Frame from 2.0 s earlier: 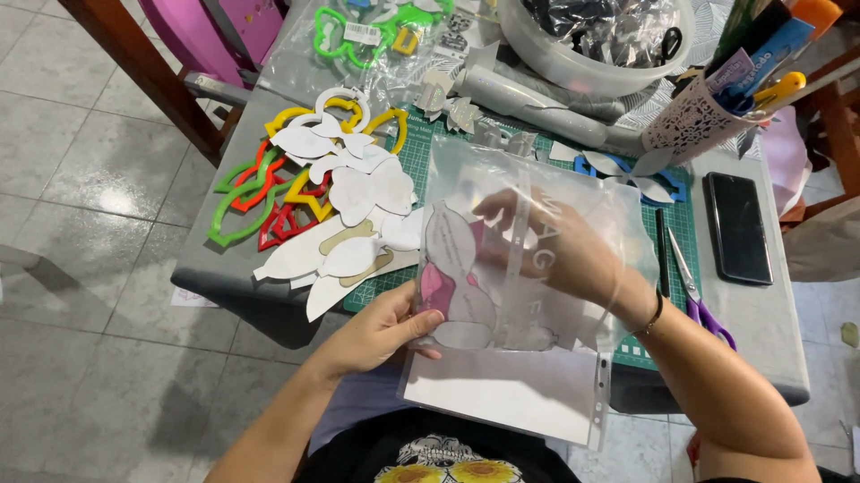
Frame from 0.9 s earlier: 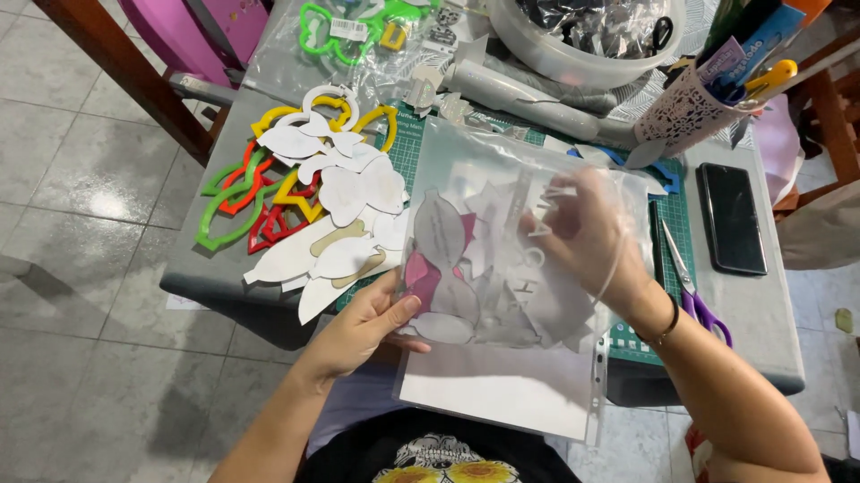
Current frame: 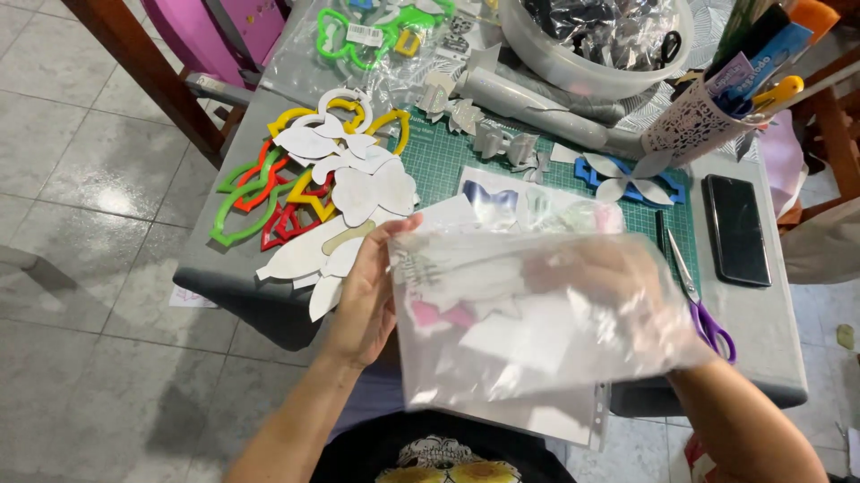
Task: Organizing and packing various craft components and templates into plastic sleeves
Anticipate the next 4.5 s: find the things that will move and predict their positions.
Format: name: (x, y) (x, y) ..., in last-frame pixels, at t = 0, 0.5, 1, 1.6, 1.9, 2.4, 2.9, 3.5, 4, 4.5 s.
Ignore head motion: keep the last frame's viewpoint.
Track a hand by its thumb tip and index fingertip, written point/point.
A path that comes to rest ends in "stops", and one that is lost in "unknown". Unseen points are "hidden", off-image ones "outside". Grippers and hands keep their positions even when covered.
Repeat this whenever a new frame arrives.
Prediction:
frosted zip bag of paper templates: (531, 311) (505, 311) (504, 310) (507, 302) (508, 310) (492, 300) (497, 304) (503, 303) (504, 298) (512, 301)
left hand: (406, 263)/(410, 230) (403, 258)/(433, 251) (395, 258)/(440, 259) (390, 254)/(439, 255) (393, 246)/(446, 247) (384, 246)/(424, 240) (384, 243)/(427, 238) (389, 249)/(422, 241) (390, 244)/(425, 237) (396, 246)/(437, 245)
right hand: (527, 306)/(538, 265) (524, 302)/(521, 309) (531, 302)/(519, 280) (506, 305)/(495, 296) (506, 302)/(490, 302) (541, 331)/(534, 337) (531, 298)/(522, 285) (543, 298)/(547, 292) (515, 291)/(499, 246) (539, 271)/(521, 248)

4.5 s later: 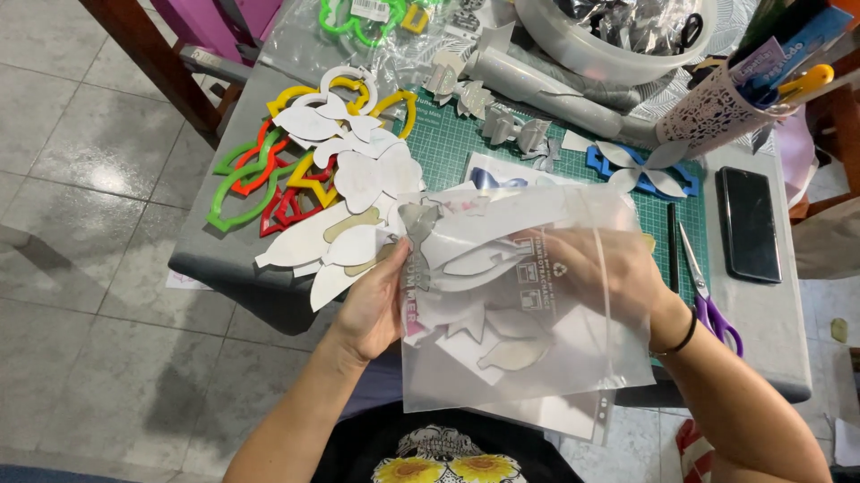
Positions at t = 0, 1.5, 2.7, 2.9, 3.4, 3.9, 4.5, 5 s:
frosted zip bag of paper templates: (521, 295) (468, 267) (245, 281) (263, 278) (215, 312) (229, 305) (439, 311) (493, 291)
small white paper bow template: hidden hidden (655, 181) (647, 165) (624, 165) stops
left hand: (403, 236)/(444, 235) (336, 236)/(374, 217) (138, 310)/(171, 272) (162, 326)/(231, 335) (136, 356)/(177, 359) (158, 362)/(178, 345) (363, 300)/(364, 271) (380, 302)/(365, 225)
right hand: (550, 265)/(533, 241) (604, 211)/(588, 218) (727, 165)/(717, 163) (701, 152)/(705, 138) (651, 147)/(659, 144) (517, 186)/(517, 180) (451, 90)/(452, 88) (396, 54)/(386, 54)

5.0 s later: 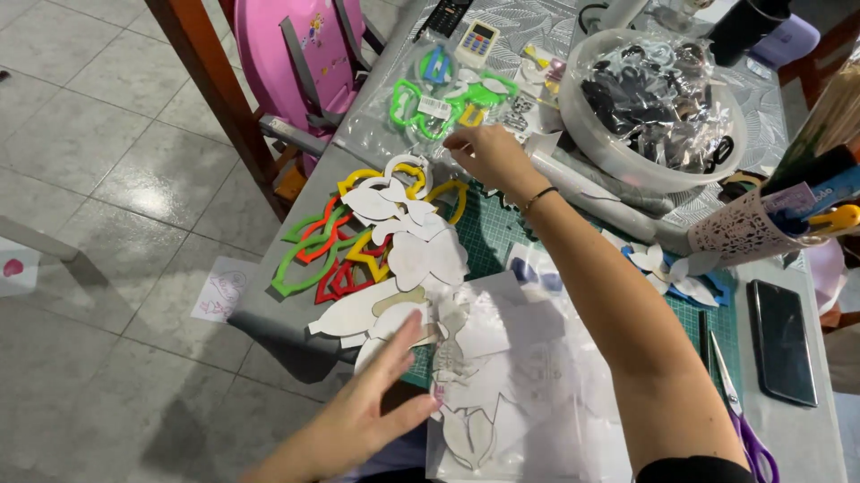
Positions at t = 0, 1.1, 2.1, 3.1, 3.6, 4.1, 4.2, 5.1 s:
frosted zip bag of paper templates: (524, 376) (524, 376) (524, 376) (524, 376) (524, 376) (524, 376) (524, 376) (583, 375)
clear bag of green cutters: (433, 107) (437, 111) (449, 100) (464, 107) (471, 111) stops
grey plastic bow cutter: hidden hidden hidden (542, 137) (730, 286) (698, 283) stops
punched plastic sleeve with white sheet: (564, 382) (564, 382) (564, 382) (564, 382) (564, 382) (564, 382) (564, 382) (628, 401)
left hand: (430, 394)/(417, 311) (390, 142)/(383, 139) (411, 95)/(408, 97) (430, 129)/(442, 111) (446, 264)/(482, 233) (361, 450)/(382, 428) (391, 428)/(404, 421) (510, 449)/(455, 452)
right hand: (455, 150)/(446, 148) (435, 167)/(422, 170) (439, 116)/(429, 120) (615, 128)/(623, 118) (837, 331)/(853, 330) (783, 364)/(768, 345) (735, 407)/(725, 394) outside/(742, 437)

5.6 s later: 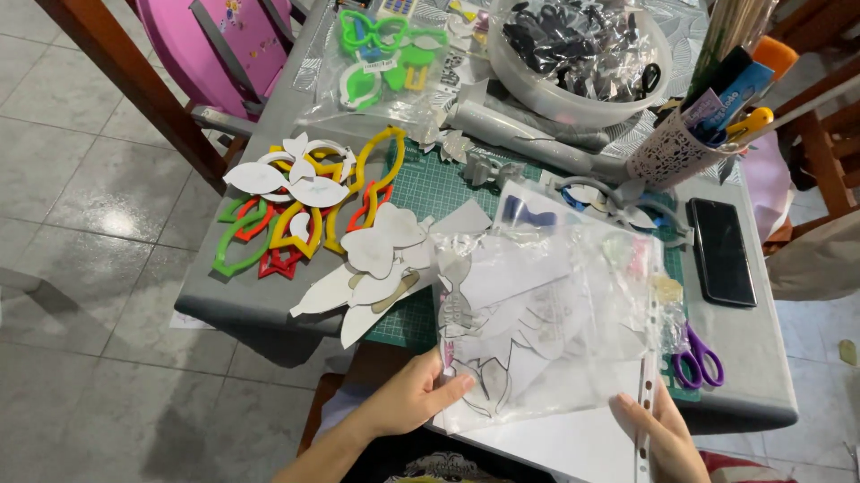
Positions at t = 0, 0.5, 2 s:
frosted zip bag of paper templates: (537, 325) (551, 346) (383, 31)
punched plastic sleeve with white sheet: (559, 338) (579, 350) (384, 55)
left hand: (471, 378)/(483, 342) (481, 381)/(482, 325) (402, 277)/(387, 249)
right hand: (622, 395)/(630, 357) (628, 409)/(653, 362) (443, 76)/(465, 50)

